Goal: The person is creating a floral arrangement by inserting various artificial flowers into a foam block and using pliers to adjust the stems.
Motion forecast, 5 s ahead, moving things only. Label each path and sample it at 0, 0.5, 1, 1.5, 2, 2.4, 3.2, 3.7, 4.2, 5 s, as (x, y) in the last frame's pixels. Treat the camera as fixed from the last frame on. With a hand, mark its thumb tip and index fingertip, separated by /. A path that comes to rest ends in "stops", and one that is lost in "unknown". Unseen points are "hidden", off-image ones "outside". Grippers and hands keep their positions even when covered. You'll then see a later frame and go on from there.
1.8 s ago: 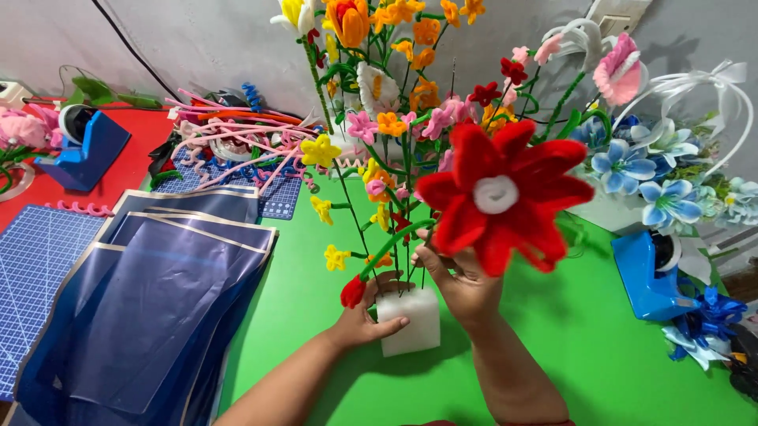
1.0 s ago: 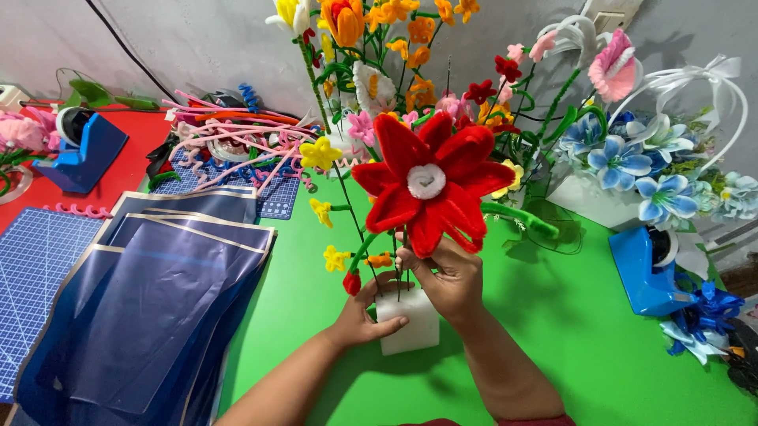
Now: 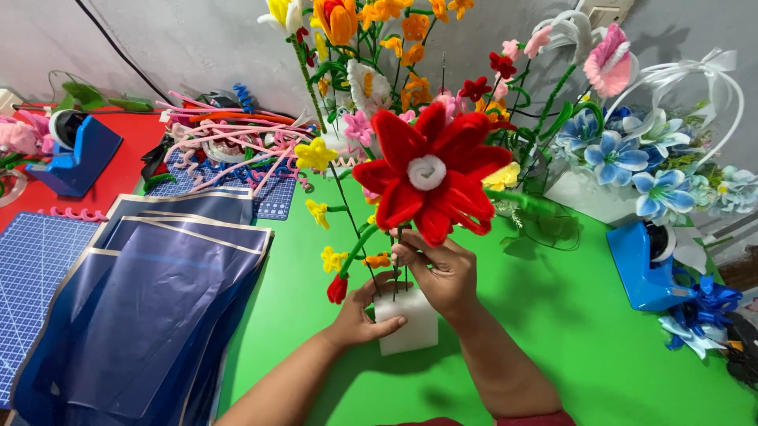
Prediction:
white foam block with flower stems: (407, 323) (407, 324) (406, 324) (407, 326) (411, 325) (426, 343) (424, 393) (428, 384) stops
large red pipe-cleaner flower: (426, 173) (415, 165) (380, 186) (365, 192) (365, 176) (405, 180) (382, 218) (387, 215) (373, 223) (373, 222)
left hand: (406, 324)/(400, 272) (406, 322)/(399, 275) (401, 316)/(392, 273) (399, 312)/(390, 281) (402, 314)/(390, 270) (421, 336)/(413, 291) (393, 366)/(372, 364) (374, 276)/(382, 265) (370, 278)/(377, 284) (370, 277)/(376, 279)
right hand: (398, 248)/(401, 238) (389, 247)/(391, 239) (382, 259)/(381, 253) (378, 264)/(374, 261) (383, 267)/(379, 256) (393, 251)/(380, 243) (377, 286)/(378, 279) (383, 273)/(383, 270) (429, 278)/(426, 271) (670, 310)/(685, 314)

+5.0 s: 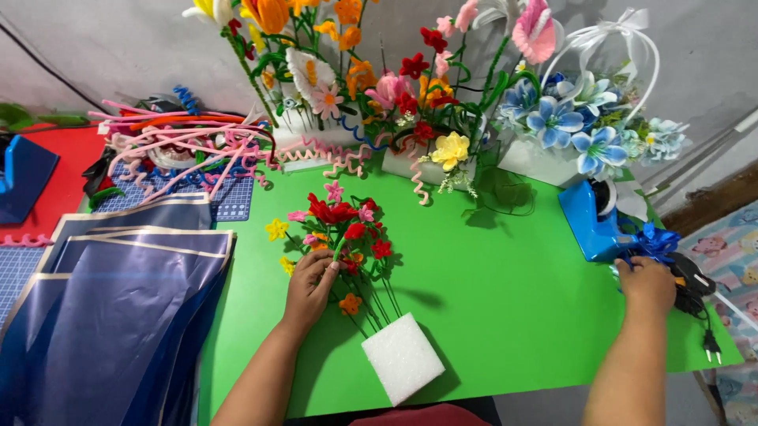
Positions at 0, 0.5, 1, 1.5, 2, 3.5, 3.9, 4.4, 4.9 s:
blue-handled pliers: hidden (683, 261) (558, 257) (397, 252) (337, 249) (333, 230) (335, 230) (356, 246) (395, 231)
left hand: (335, 266)/(342, 267) (332, 264)/(341, 262) (331, 263)/(339, 259) (331, 264)/(337, 256) (331, 265)/(335, 258) (338, 270)/(336, 269) (338, 270)/(339, 262) (340, 272)/(332, 250) (313, 270)/(320, 260)
right hand: (618, 259)/(631, 261) (682, 250)/(681, 253) unknown

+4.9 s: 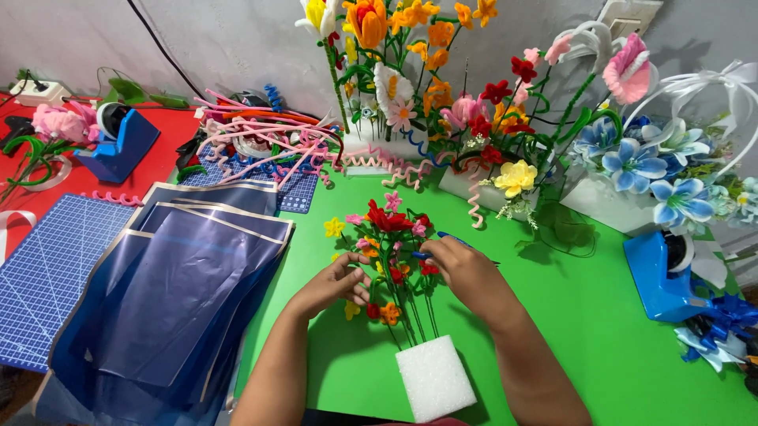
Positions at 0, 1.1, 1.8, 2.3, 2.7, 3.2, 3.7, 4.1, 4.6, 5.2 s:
large red pipe-cleaner flower: (388, 220) (388, 220) (383, 220) (387, 220) (386, 222) (383, 221) (371, 220) stops
blue-handled pliers: (450, 248) (401, 258) (401, 260) (406, 281) (459, 257) (461, 250) (458, 255) (459, 251) (454, 241) (443, 241)
left hand: (364, 272)/(370, 264) (367, 269)/(369, 265) (364, 259)/(351, 233) (370, 264)/(352, 227) (369, 267)/(329, 229) (411, 294)/(410, 292) (399, 287)/(400, 283) (404, 287)/(404, 285) (402, 288)/(403, 287) (390, 266)/(383, 253)
right hand: (429, 266)/(423, 251) (385, 285)/(378, 274) (384, 288)/(374, 278) (409, 287)/(397, 272) (462, 260)/(455, 249) (464, 252)/(460, 245) (462, 256)/(457, 250) (461, 253)/(458, 248) (460, 241)/(453, 237) (443, 241)/(438, 237)

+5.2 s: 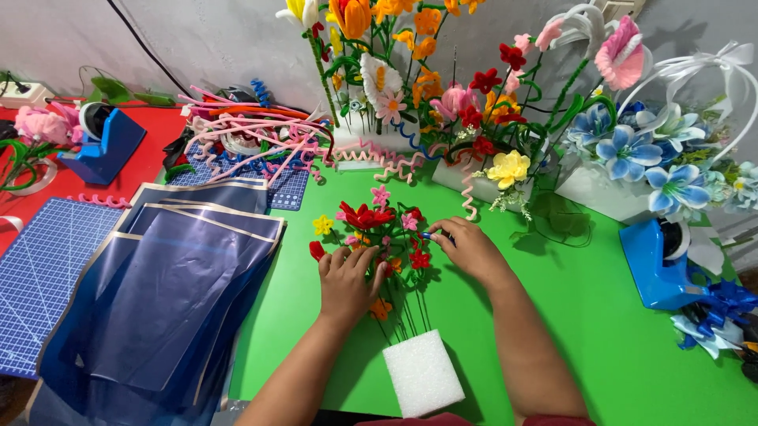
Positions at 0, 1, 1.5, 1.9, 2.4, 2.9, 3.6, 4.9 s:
large red pipe-cleaner flower: (366, 217) (353, 221) (350, 221) (345, 223) (342, 225) stops
blue-handled pliers: (436, 237) (414, 254) (404, 265) (415, 270) (382, 261) (380, 251) (398, 236) (410, 262)
left hand: (383, 263)/(375, 250) (362, 263)/(367, 255) (379, 271)/(378, 253) (375, 266)/(375, 262) (374, 272)/(377, 264) (377, 269)/(383, 267) (384, 270)/(381, 269) (380, 268)/(378, 263)
right hand: (435, 237)/(431, 233) (416, 252)/(411, 245) (409, 264)/(400, 247) (412, 280)/(404, 251) (382, 276)/(372, 258) (389, 261)/(375, 252) (408, 242)/(399, 235) (412, 272)/(401, 239)

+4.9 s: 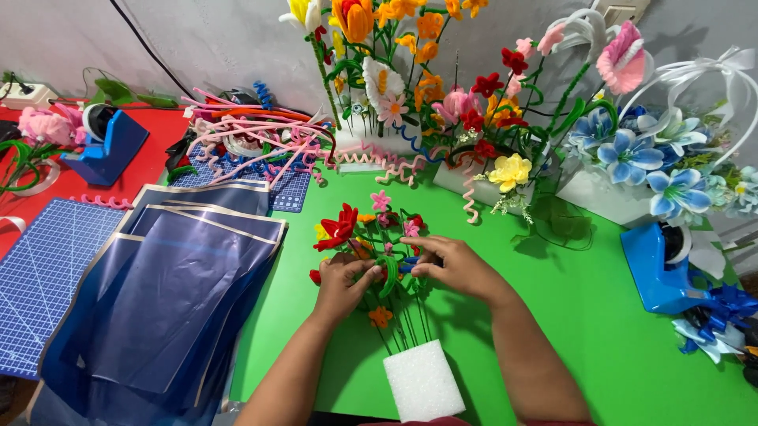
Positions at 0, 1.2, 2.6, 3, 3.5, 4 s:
blue-handled pliers: (410, 264) (421, 240) (474, 270) stops
right hand: (412, 274)/(402, 241) (428, 234)/(423, 228) (419, 233)/(419, 229) (411, 258)/(403, 240) (407, 246)/(399, 239) (410, 231)/(404, 226)

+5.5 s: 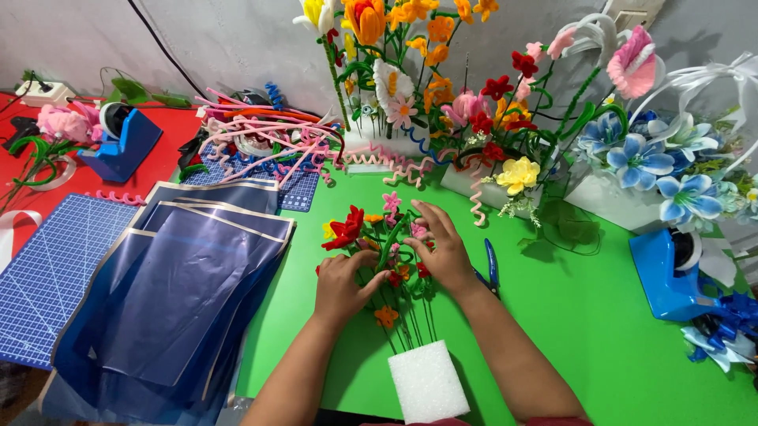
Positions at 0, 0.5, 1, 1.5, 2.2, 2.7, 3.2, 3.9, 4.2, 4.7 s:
blue-handled pliers: (489, 275) (489, 275) (489, 275) (489, 275) (474, 282) (469, 266) (448, 228) (436, 212) (415, 228) (386, 244)
left hand: (386, 272)/(375, 256) (377, 267)/(376, 249) (375, 260)/(374, 258) (380, 260)/(371, 248) (377, 268)/(380, 253) (376, 266)/(369, 249) (375, 268)/(372, 262) (374, 262)/(376, 258) (373, 261)/(377, 260) (375, 270)/(379, 267)
right hand: (405, 240)/(411, 206) (405, 235)/(408, 232) (397, 253)/(401, 254) (402, 253)/(409, 229) (461, 253)/(464, 255) (469, 280)/(480, 267) (462, 240)/(465, 236) (437, 236)/(429, 210) (417, 257)/(403, 234) (389, 275)/(377, 254)

